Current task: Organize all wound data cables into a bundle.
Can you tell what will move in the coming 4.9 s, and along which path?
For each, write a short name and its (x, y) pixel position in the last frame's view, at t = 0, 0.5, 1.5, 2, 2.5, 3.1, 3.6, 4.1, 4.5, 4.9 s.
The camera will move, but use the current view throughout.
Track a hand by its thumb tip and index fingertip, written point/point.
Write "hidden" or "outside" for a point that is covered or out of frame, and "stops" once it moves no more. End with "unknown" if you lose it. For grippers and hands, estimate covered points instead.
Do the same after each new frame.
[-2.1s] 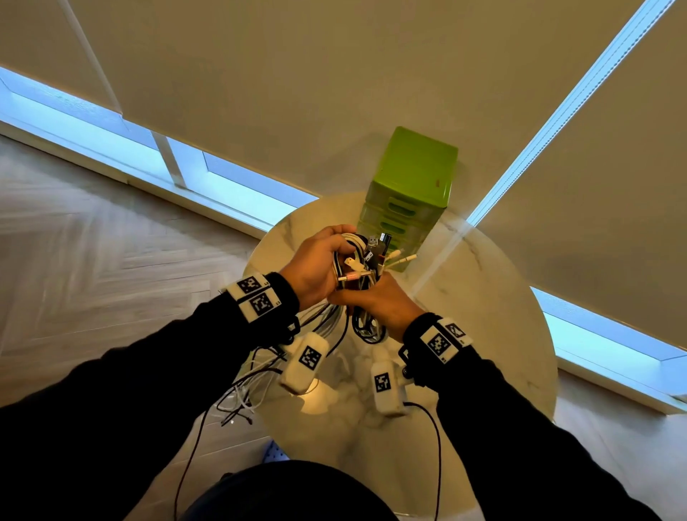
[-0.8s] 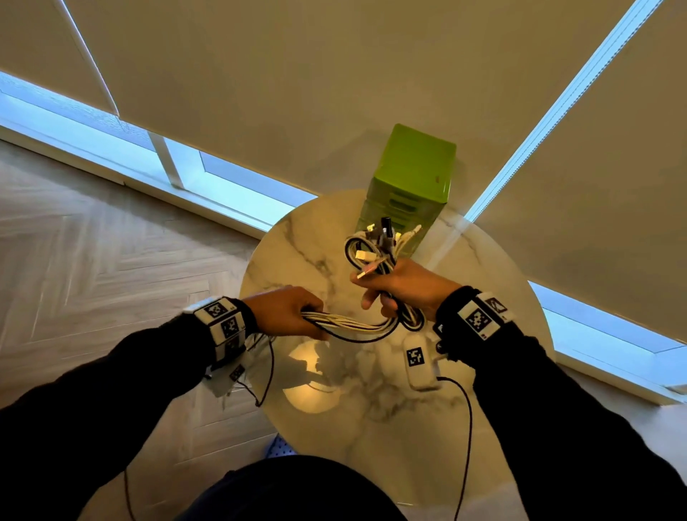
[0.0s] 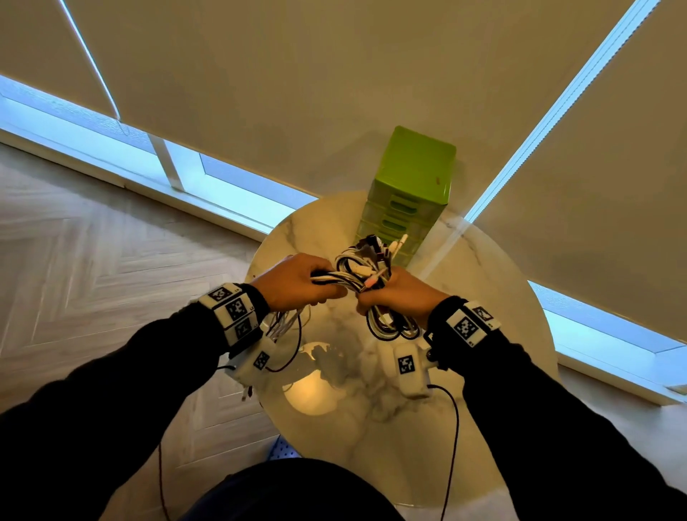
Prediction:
bundle of black and white data cables: (375, 285) (377, 282) (378, 284) (377, 285) (391, 270) (416, 245) (434, 237) (434, 247) (431, 246) (422, 259)
left hand: (347, 289)/(339, 289) (330, 257)/(330, 245) (359, 250)/(359, 238) (361, 243)/(363, 236) (390, 246)/(372, 218) (342, 283)/(363, 274) (363, 287)/(364, 284) (338, 272)/(347, 260) (381, 253)/(413, 289) (389, 278)/(394, 277)
right hand: (360, 308)/(363, 305) (350, 293)/(356, 295) (342, 299)/(349, 258) (352, 300)/(350, 284) (369, 275)/(362, 270) (392, 246)/(393, 247) (409, 233)/(413, 229) (409, 243)/(414, 240) (407, 243)/(411, 243) (401, 256)/(403, 249)

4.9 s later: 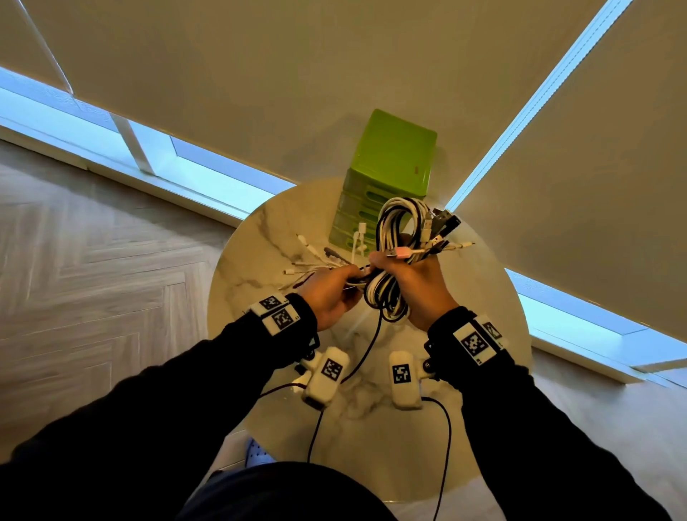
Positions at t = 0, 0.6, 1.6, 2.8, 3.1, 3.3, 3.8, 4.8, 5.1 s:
bundle of black and white data cables: (397, 256) (393, 262) (382, 277) (372, 287) (378, 282) (377, 284) (393, 275) (398, 269) (397, 268)
left hand: (363, 276)/(368, 274) (346, 260)/(352, 256) (351, 263)/(345, 257) (352, 228)/(351, 254) (356, 228)/(349, 240) (369, 227)/(360, 240) (365, 255)/(347, 261) (364, 275)/(370, 258) (364, 274)/(373, 260)
right hand: (374, 254)/(377, 246) (372, 265)/(372, 262) (363, 285)/(362, 281) (344, 311)/(340, 286) (354, 299)/(348, 287) (354, 294)/(351, 277) (368, 283)/(367, 286) (373, 268)/(373, 270) (372, 265)/(371, 264)

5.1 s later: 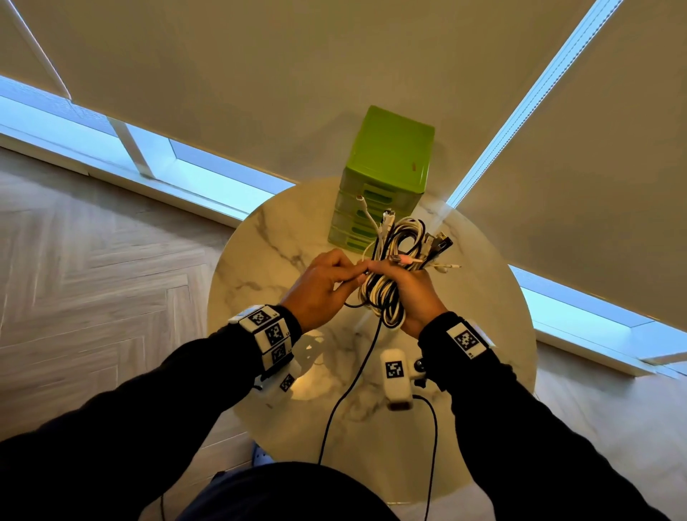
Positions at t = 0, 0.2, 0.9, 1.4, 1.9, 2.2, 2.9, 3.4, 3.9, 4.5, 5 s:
bundle of black and white data cables: (395, 269) (395, 271) (380, 290) (395, 281) (382, 274) (383, 278) (416, 253) (374, 277) (360, 275) (390, 258) (389, 253)
left hand: (361, 276)/(371, 261) (362, 279)/(366, 272) (367, 226)/(359, 244) (352, 263)/(351, 255) (353, 265)/(365, 267) (357, 275)/(362, 273) (355, 308)/(335, 331) (324, 246)/(324, 259) (319, 220)/(362, 232) (334, 265)/(363, 279) (346, 276)/(341, 310)
right hand: (370, 266)/(369, 265) (370, 266)/(368, 267) (359, 303)/(356, 300) (371, 283)/(369, 282) (358, 281)/(357, 271) (358, 285)/(352, 277) (394, 255)/(389, 262) (356, 290)/(350, 286) (332, 283)/(331, 255) (363, 264)/(359, 264) (365, 247)/(358, 256)

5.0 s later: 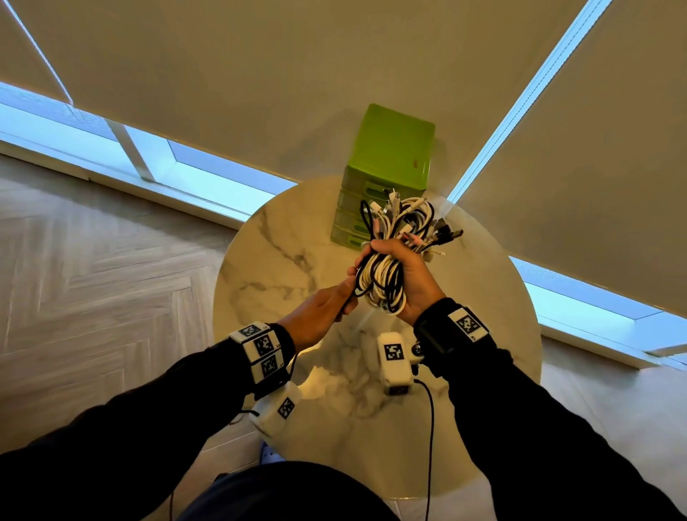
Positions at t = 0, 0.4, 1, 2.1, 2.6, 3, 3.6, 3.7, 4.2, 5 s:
bundle of black and white data cables: (393, 250) (400, 257) (370, 266) (379, 265) (381, 276) (380, 273) (405, 252) (397, 257) (375, 288) (363, 281)
left hand: (351, 274)/(347, 308) (342, 279)/(319, 302) (338, 223)/(370, 230) (345, 233)/(360, 227) (353, 251)/(353, 241) (360, 255)/(368, 254) (358, 299)/(355, 317) (360, 300)/(356, 305) (318, 276)/(318, 283) (341, 265)/(354, 257)
right hand: (369, 244)/(363, 254) (375, 266)/(373, 271) (348, 272)/(349, 242) (357, 272)/(357, 251) (361, 285)/(360, 264) (355, 281)/(360, 262) (383, 246)/(379, 256) (374, 254)/(372, 264) (354, 302)/(355, 303) (340, 288)/(336, 262)

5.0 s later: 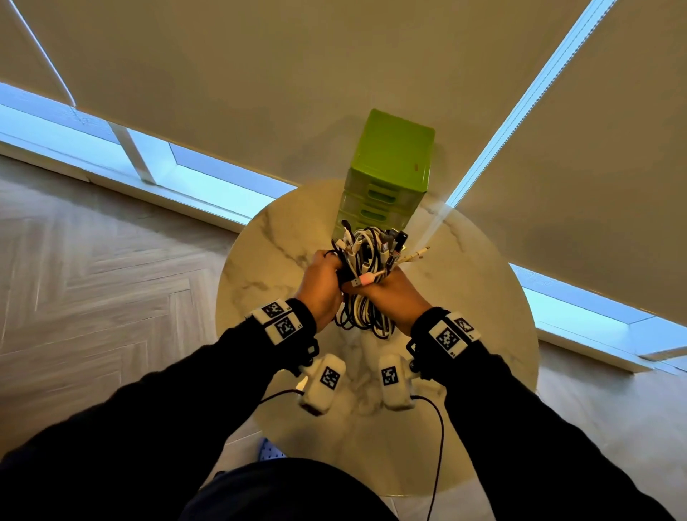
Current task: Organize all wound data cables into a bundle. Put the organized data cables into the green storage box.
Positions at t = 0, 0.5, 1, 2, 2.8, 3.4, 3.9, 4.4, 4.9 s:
bundle of black and white data cables: (367, 279) (382, 272) (392, 263) (414, 268) (401, 293) (403, 283) (400, 290) (400, 293) (419, 276)
left hand: (346, 264)/(358, 256) (350, 250)/(349, 255) (370, 273)/(371, 264) (381, 310)/(375, 324) (375, 273)/(372, 277) (387, 258)/(370, 248) (393, 255)/(415, 263) (405, 270)/(404, 278) (361, 244)/(364, 251)
right hand: (345, 285)/(341, 260) (361, 275)/(358, 281) (370, 261)/(369, 259) (394, 278)/(390, 278) (376, 302)/(373, 277) (383, 289)/(378, 277) (375, 305)/(375, 293) (380, 307)/(378, 297) (400, 281)/(401, 265)

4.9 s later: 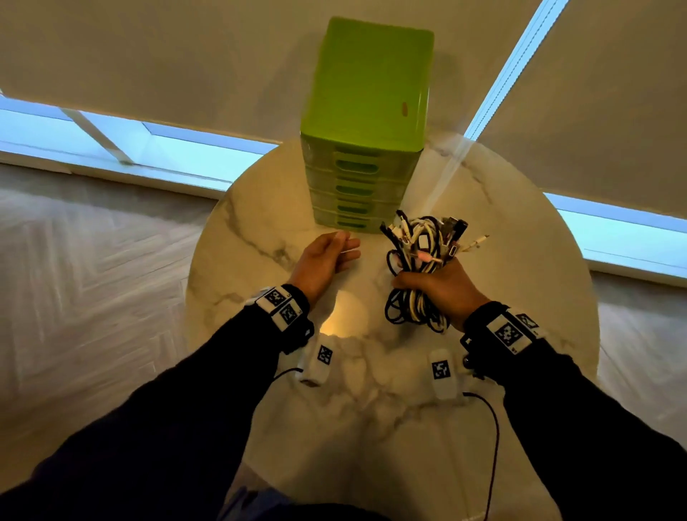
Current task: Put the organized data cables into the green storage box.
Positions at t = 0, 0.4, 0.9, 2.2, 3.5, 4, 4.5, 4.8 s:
bundle of black and white data cables: (421, 270) (422, 283) (412, 306) (327, 262) (345, 262) (341, 262) (341, 262) (331, 258)
translucent drawer with green handle: (350, 222) (350, 222) (345, 262) (325, 279) (336, 278) stops
left hand: (340, 233)/(349, 237) (348, 226)/(355, 220) (341, 303)/(345, 297) (298, 285)/(295, 274) (368, 237)/(345, 237) (361, 245)/(343, 245) (359, 231)/(358, 236) (335, 232)/(334, 226)
right hand: (396, 280)/(395, 257) (398, 290)/(398, 270) (386, 319)/(385, 295) (304, 264)/(319, 258) (320, 268)/(352, 243) (336, 257)/(355, 242) (317, 275)/(359, 241) (300, 295)/(361, 236)

